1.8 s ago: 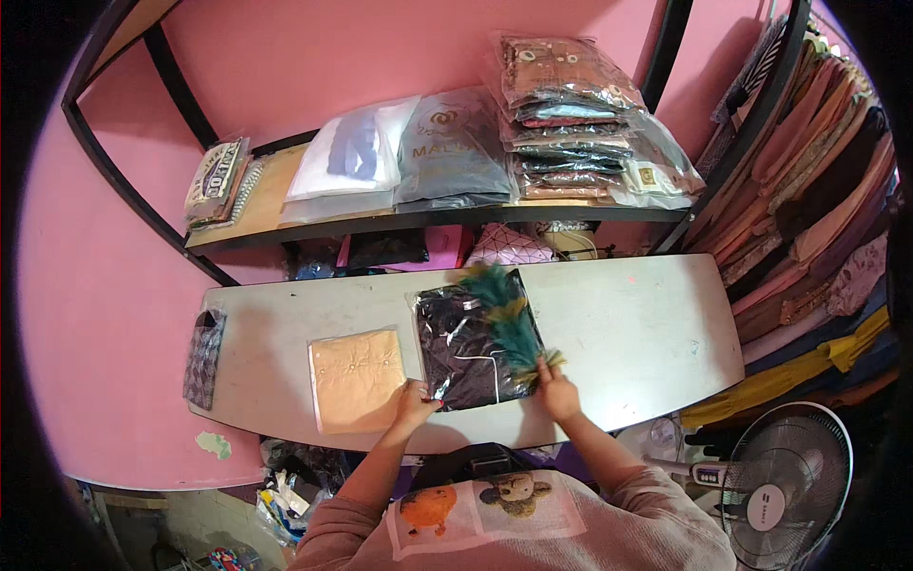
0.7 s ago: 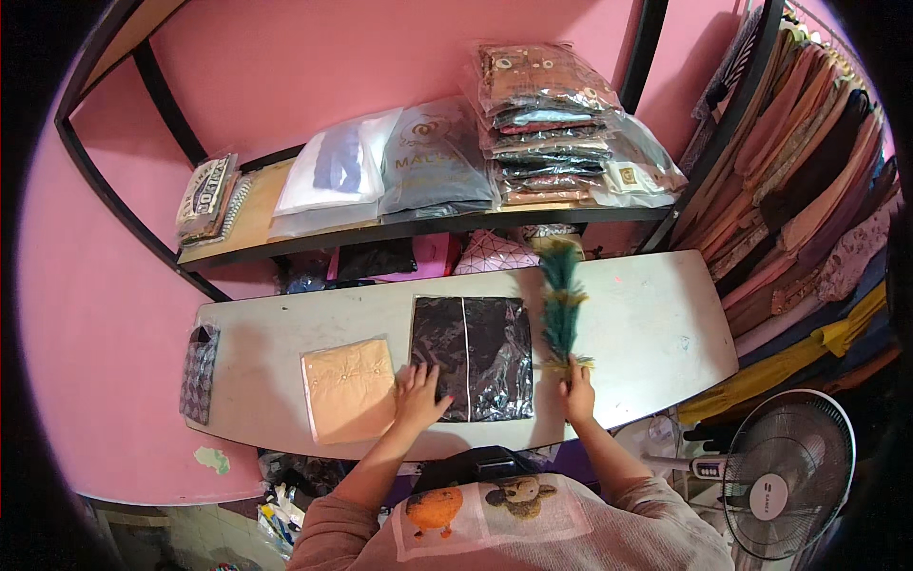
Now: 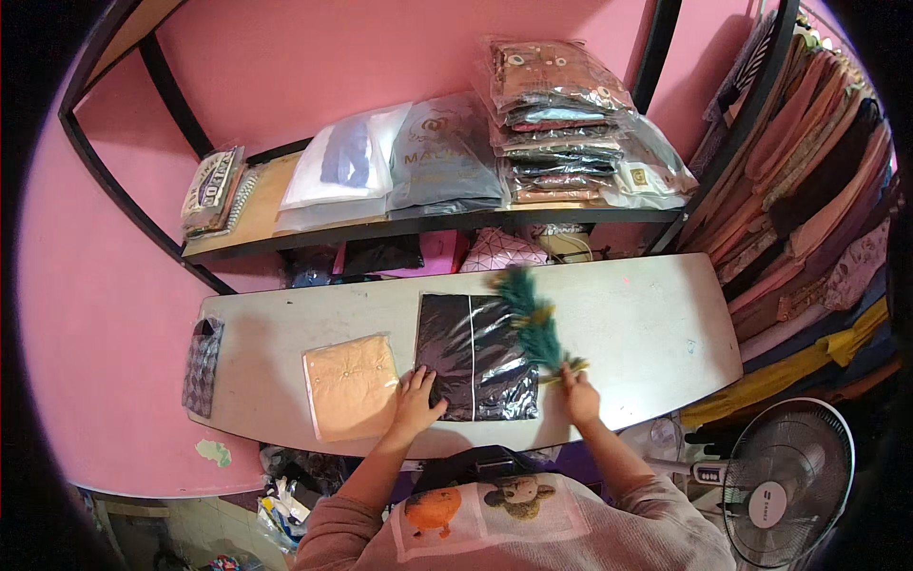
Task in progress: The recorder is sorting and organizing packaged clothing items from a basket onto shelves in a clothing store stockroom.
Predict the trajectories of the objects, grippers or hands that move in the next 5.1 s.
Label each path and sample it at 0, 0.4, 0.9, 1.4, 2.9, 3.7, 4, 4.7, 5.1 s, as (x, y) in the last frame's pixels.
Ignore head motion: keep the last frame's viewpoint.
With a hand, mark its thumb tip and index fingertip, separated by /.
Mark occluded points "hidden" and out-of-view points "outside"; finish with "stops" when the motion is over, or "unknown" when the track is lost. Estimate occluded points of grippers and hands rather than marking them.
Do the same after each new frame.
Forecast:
green feather duster: (535, 327) (612, 324) (612, 324) (612, 324) (612, 324) (481, 337) (447, 370) (498, 333) (554, 309)
bagged black garment with white stripe: (476, 357) (479, 355) (484, 323) (511, 209) (552, 72) stops
bagged peach garment: (351, 388) (351, 388) (351, 388) (351, 388) (351, 388) (468, 348) (472, 347) (464, 346) (428, 321)
left hand: (440, 403)/(428, 371) (429, 383)/(420, 365) (440, 340)/(445, 327) (434, 250)/(433, 230) (410, 245)/(398, 217) (419, 368)/(402, 353) (422, 377)/(412, 371) (422, 367)/(419, 358) (425, 372)/(432, 354)
right hand: (563, 390)/(563, 363) (550, 376)/(566, 345) (507, 333)/(499, 299) (562, 204)/(543, 162) (607, 191)/(622, 164) (519, 391)/(514, 366) (504, 407)/(492, 381) (534, 392)/(532, 365) (561, 372)/(568, 347)

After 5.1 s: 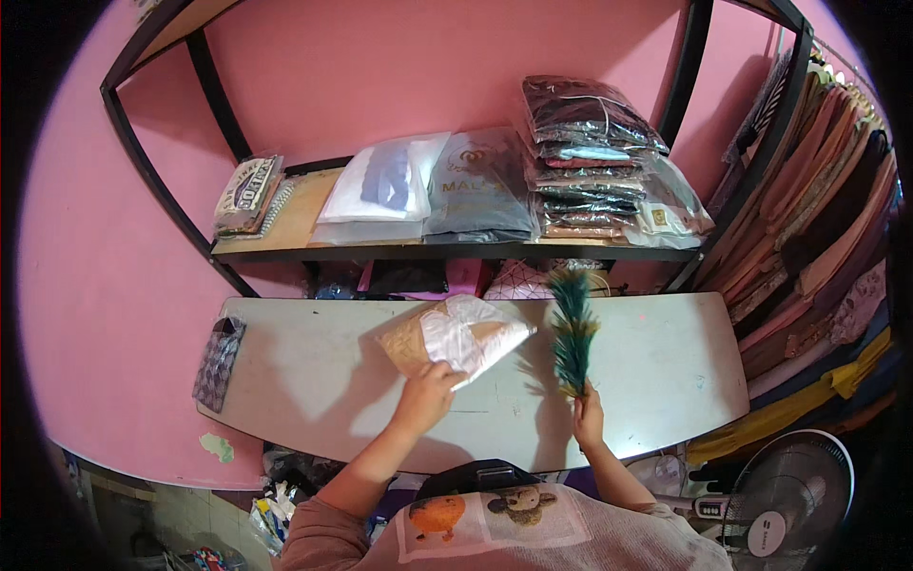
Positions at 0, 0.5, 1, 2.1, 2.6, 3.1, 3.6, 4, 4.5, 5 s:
green feather duster: (573, 340) (444, 385) (601, 340) (594, 345) stops
bagged peach garment: (456, 341) (462, 362) (484, 402) (569, 121) (589, 104) (590, 96) stops
left hand: (449, 389)/(457, 373) (449, 442)/(442, 415) (503, 419)/(503, 394) (527, 148)/(506, 103) (531, 185)/(521, 154) (338, 503)/(336, 505) (403, 551)/(402, 552) (360, 561)/(360, 562) (383, 543)/(377, 544) (383, 548)/(371, 547)
right hand: (576, 400)/(584, 377) (505, 425)/(492, 402) (606, 397)/(621, 379) (640, 159)/(651, 138) (645, 130)/(653, 116) (470, 449)/(454, 430) (337, 467)/(314, 452) (353, 501)/(341, 495) (373, 495)/(356, 497) (363, 489)/(358, 490)

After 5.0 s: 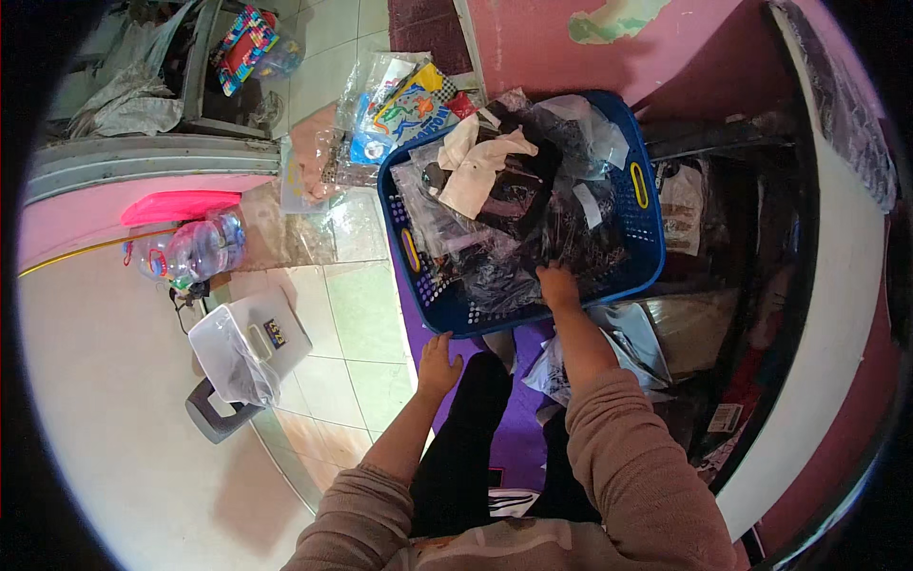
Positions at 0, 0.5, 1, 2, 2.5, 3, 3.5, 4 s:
green feather duster: outside outside outside outside outside (726, 550) (734, 539) (700, 556)
bagged dark patterned garment: (535, 257) (530, 302) (836, 474) (786, 431) (721, 504) (722, 496) (720, 492) (728, 505)
bagged blue jeans: (492, 278) (486, 319) (641, 528) (738, 447) (840, 406) (839, 423) stops
left hand: (456, 357)/(447, 332) (479, 367)/(467, 334) (638, 413)/(645, 360) (687, 476)/(714, 427) (760, 419)/(801, 398) (692, 482)/(695, 464) (682, 469)/(678, 463) (699, 493)/(700, 482)
right hand: (545, 283)/(537, 269) (565, 337)/(557, 316) unknown

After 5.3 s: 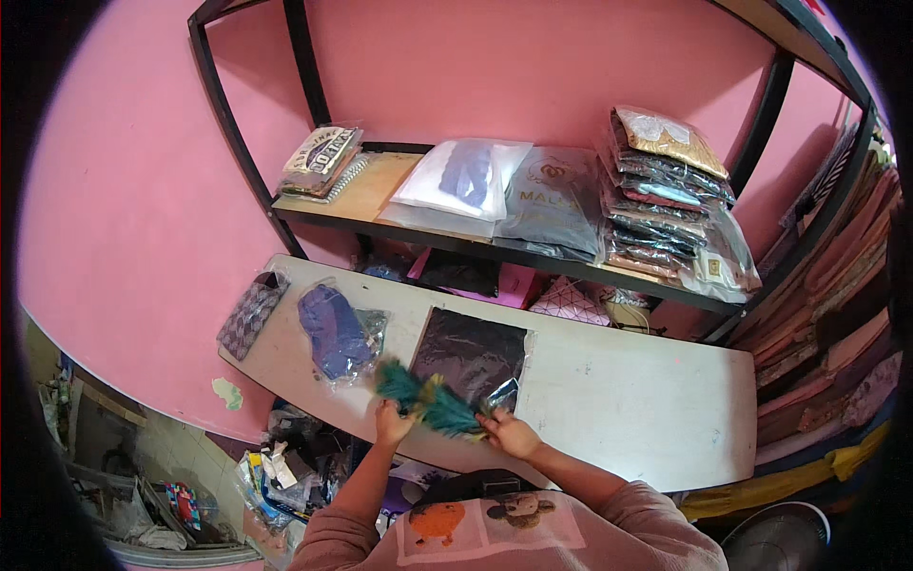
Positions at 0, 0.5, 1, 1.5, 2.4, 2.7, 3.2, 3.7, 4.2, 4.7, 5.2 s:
green feather duster: (437, 405) (612, 371) (617, 380) (617, 380) (617, 380) (617, 380) (625, 373) (598, 382) (506, 373) (563, 365) (512, 401)
bagged dark patterned garment: (469, 363) (461, 365) (492, 379) (510, 362) (663, 143) (672, 142) stops
bagged blue jeans: (334, 331) (334, 331) (334, 331) (334, 331) (334, 331) (334, 331) (335, 329) (346, 339) (469, 408) (486, 398) (491, 406)
left hand: (416, 411)/(398, 401) (430, 371)/(426, 356) (475, 393)/(459, 366) (475, 372)/(472, 352) (625, 165)/(621, 135) (454, 282)/(432, 252) (346, 369)/(320, 369) (362, 357)/(348, 344) (432, 417)/(424, 397) (440, 425)/(429, 399) (463, 404)/(453, 386)
right hand: (492, 437)/(481, 416) (612, 419)/(624, 405) (527, 401)/(535, 397) (543, 382)/(544, 358) (705, 163)/(710, 157) (669, 282)/(679, 263) (615, 431)/(636, 419) (595, 436)/(606, 421) (544, 444)/(540, 420) (580, 421)/(583, 402) (565, 454)/(560, 432)

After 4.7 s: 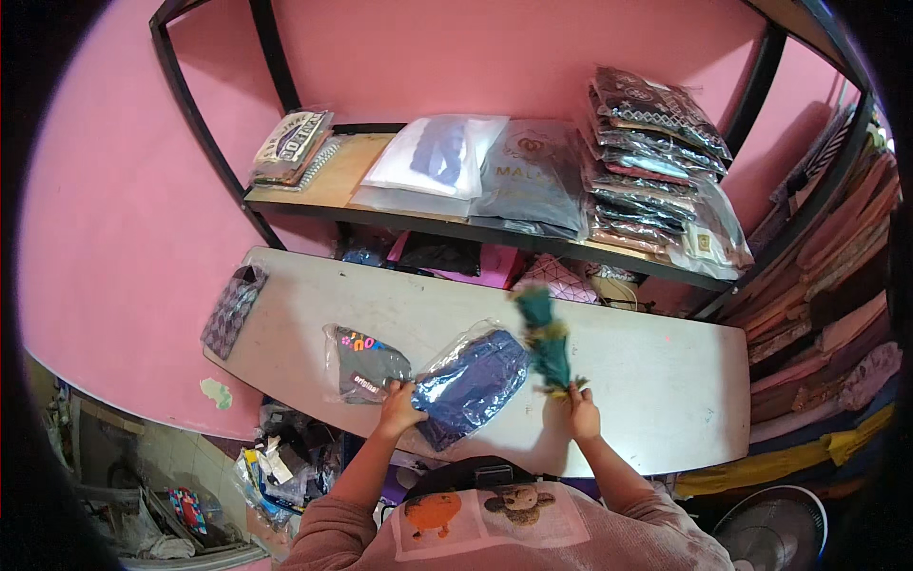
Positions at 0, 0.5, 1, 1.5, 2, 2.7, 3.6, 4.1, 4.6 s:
green feather duster: (548, 345) (497, 384) (595, 354) (485, 370) (582, 355) (527, 357) (520, 366) (553, 335) (549, 354)
bagged blue jeans: (468, 385) (474, 393) (483, 345) (484, 378) (471, 375) stops
bagged gray shirt with colorful print: (365, 364) (365, 364) (365, 364) (365, 364) (363, 365) (350, 311) (471, 389) (459, 347) (452, 370)
left hand: (425, 413)/(413, 387) (448, 389)/(437, 371) (469, 364)/(469, 351) (449, 401)/(446, 383) (360, 373)/(323, 373) (342, 325)/(337, 314) (439, 404)/(424, 395) (438, 391)/(449, 369) (432, 420)/(421, 398)
right hand: (568, 403)/(571, 383) (554, 437)/(548, 415) (600, 419)/(608, 399) (527, 429)/(521, 406) (592, 414)/(598, 392) (554, 419)/(556, 393) (557, 435)/(553, 408) (572, 412)/(578, 382) (563, 422)/(567, 396)

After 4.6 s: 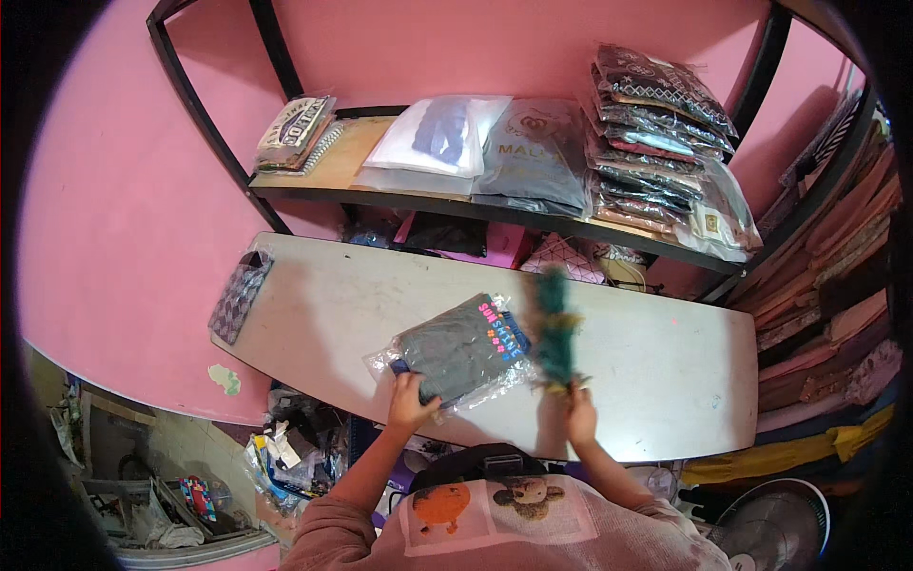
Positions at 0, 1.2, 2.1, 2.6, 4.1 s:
green feather duster: (555, 334) (591, 314) stops
bagged blue jeans: (511, 343) (493, 352) (409, 370) (331, 325) (276, 120)
bagged gray shirt with colorful print: (456, 350) (347, 330) (347, 330) hidden hidden
left hand: (437, 401)/(425, 378) (473, 371)/(459, 319) (370, 332)/(395, 333) (262, 333)/(254, 327) (266, 159)/(266, 156)
right hand: (568, 403)/(572, 377) (543, 315)/(543, 310) (449, 324)/(449, 285) (370, 296)/(375, 290) (286, 87)/(286, 59)

